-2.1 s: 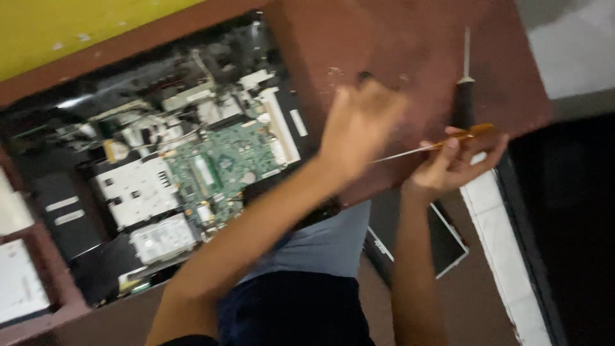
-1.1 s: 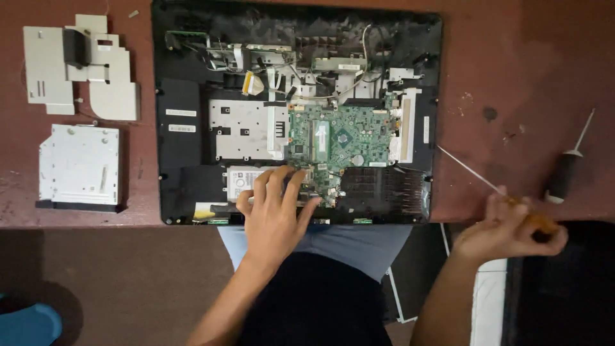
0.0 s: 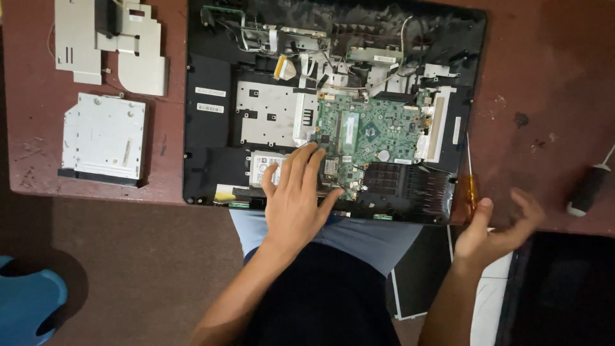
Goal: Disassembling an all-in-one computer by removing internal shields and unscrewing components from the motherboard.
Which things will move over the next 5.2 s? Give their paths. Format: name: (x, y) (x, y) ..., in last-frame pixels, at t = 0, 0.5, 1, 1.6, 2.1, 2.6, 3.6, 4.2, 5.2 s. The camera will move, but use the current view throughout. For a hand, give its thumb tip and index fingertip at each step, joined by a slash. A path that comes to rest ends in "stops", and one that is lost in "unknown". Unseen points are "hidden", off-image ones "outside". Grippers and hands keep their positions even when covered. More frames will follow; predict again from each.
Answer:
small wireless card: (331, 167) (334, 167) (335, 167) (342, 156) (200, 127) (131, 87) (125, 114) stops
left hand: (343, 184)/(321, 153) (337, 198)/(319, 155) (337, 198)/(317, 155) (251, 181)/(237, 172) (141, 186)/(171, 187) (125, 190)/(157, 193) (151, 186)/(175, 188) (315, 187)/(302, 162) (334, 165)/(330, 142)
right hand: (484, 200)/(508, 193) (340, 175)/(336, 157) (337, 172)/(338, 160) (339, 167)/(337, 148) (193, 140)/(190, 117) (132, 101)/(123, 81) (192, 139)/(190, 108) (444, 204)/(451, 195) (354, 152)/(354, 123)

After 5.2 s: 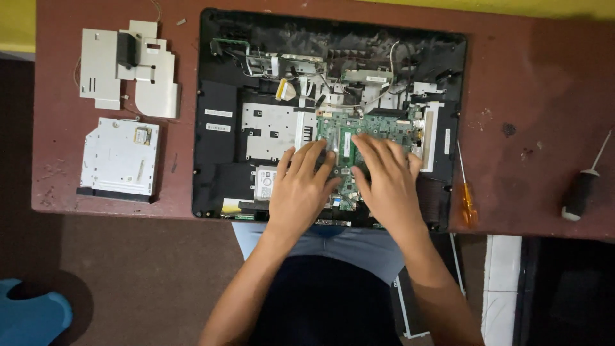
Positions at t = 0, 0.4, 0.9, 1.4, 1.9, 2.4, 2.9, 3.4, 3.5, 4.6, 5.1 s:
right hand: (356, 166)/(354, 139) (352, 168)/(353, 126) (349, 167)/(349, 129) (356, 145)/(349, 129) (363, 145)/(349, 132) (357, 165)/(355, 130) (357, 165)/(357, 132) (354, 162)/(356, 126) (351, 157)/(362, 124) (352, 148)/(361, 137) (350, 147)/(367, 140)

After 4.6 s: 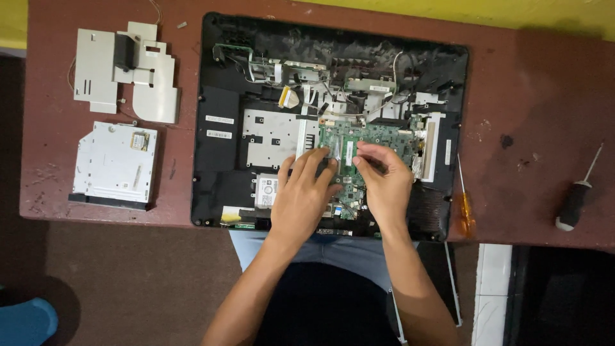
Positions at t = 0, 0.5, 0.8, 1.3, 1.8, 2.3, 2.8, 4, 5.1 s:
green RAM module: (350, 154) (349, 154) (348, 155) (349, 155) (349, 154) (350, 155) (310, 146) (118, 187) (130, 189)
left hand: (338, 186)/(334, 165) (337, 187)/(333, 166) (337, 187)/(334, 166) (337, 188)/(333, 167) (337, 188)/(333, 166) (340, 192)/(330, 168) (182, 196)/(189, 198) (178, 224)/(186, 226) (176, 220)/(186, 220)
right hand: (351, 158)/(360, 147) (349, 156)/(366, 150) (350, 153)/(363, 150) (351, 153)/(369, 147) (352, 153)/(365, 142) (352, 152)/(363, 140) (320, 144)/(325, 127) (146, 183)/(122, 182) (386, 213)/(378, 197)

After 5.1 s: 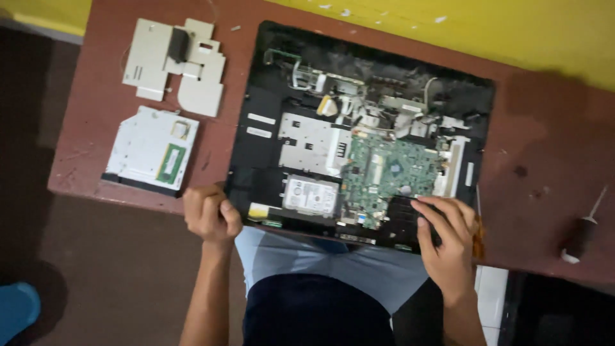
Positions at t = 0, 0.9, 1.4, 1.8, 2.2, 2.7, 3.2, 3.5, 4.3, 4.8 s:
left hand: (220, 199)/(225, 203) (388, 212)/(388, 176) (395, 213)/(383, 165) (396, 210)/(383, 167) (396, 210)/(384, 167) (394, 209)/(384, 169) (396, 209)/(384, 168) (396, 209)/(383, 168) (397, 209)/(384, 168) (290, 229)/(278, 214)
right hand: (418, 215)/(410, 200) (460, 219)/(463, 212) (404, 193)/(407, 182) (403, 190)/(407, 183) (403, 191)/(407, 184) (404, 192)/(406, 185) (405, 192)/(408, 186) (404, 192)/(408, 185) (409, 188)/(409, 180) (416, 187)/(413, 185)

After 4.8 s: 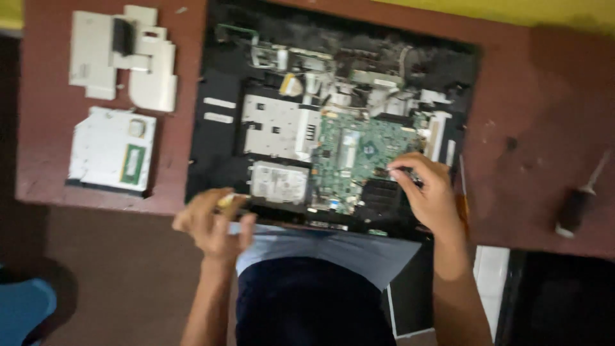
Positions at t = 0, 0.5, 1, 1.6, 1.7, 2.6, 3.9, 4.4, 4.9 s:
silver coin cell battery: (392, 171) (275, 158) (107, 132) (117, 127) stops
left hand: (258, 218)/(246, 202) (215, 232)/(186, 199) (216, 229)/(195, 201) (190, 233)/(183, 204) (190, 233)/(183, 202) (209, 230)/(189, 229) (303, 176)/(311, 169) (302, 174)/(307, 169) (295, 169)/(299, 166)
right hand: (390, 169)/(387, 167) (274, 158)/(271, 156) (110, 137)/(101, 138) (98, 126)/(95, 126) (109, 134)/(104, 122) (416, 231)/(428, 219) (430, 219)/(441, 206) stops

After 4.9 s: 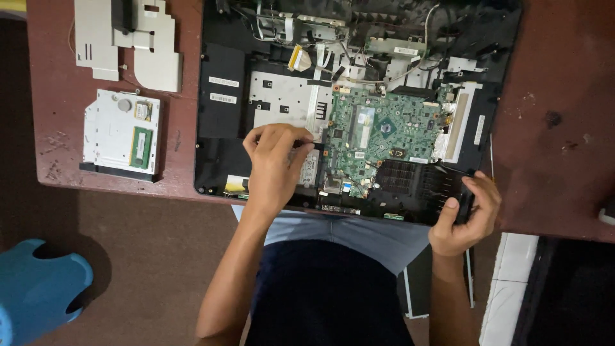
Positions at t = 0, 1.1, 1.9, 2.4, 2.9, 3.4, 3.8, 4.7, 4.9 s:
gray display cable with yellow connector: (368, 82) (368, 82) (368, 82) (368, 82) (370, 75) outside outside (348, 51) (348, 51)
left hand: (308, 145)/(312, 141) (315, 153)/(327, 151) (324, 160)/(325, 126) (330, 158)/(329, 120) (331, 157)/(323, 105) (331, 153)/(325, 115) (332, 153)/(322, 114) (347, 170)/(329, 113) (346, 153)/(330, 98)
right hand: (454, 197)/(468, 182) (451, 197)/(462, 181) (445, 194)/(458, 179) (457, 94)/(455, 82) (415, 61)/(418, 56) outside outside (469, 72)/(472, 62) (461, 78)/(456, 69)

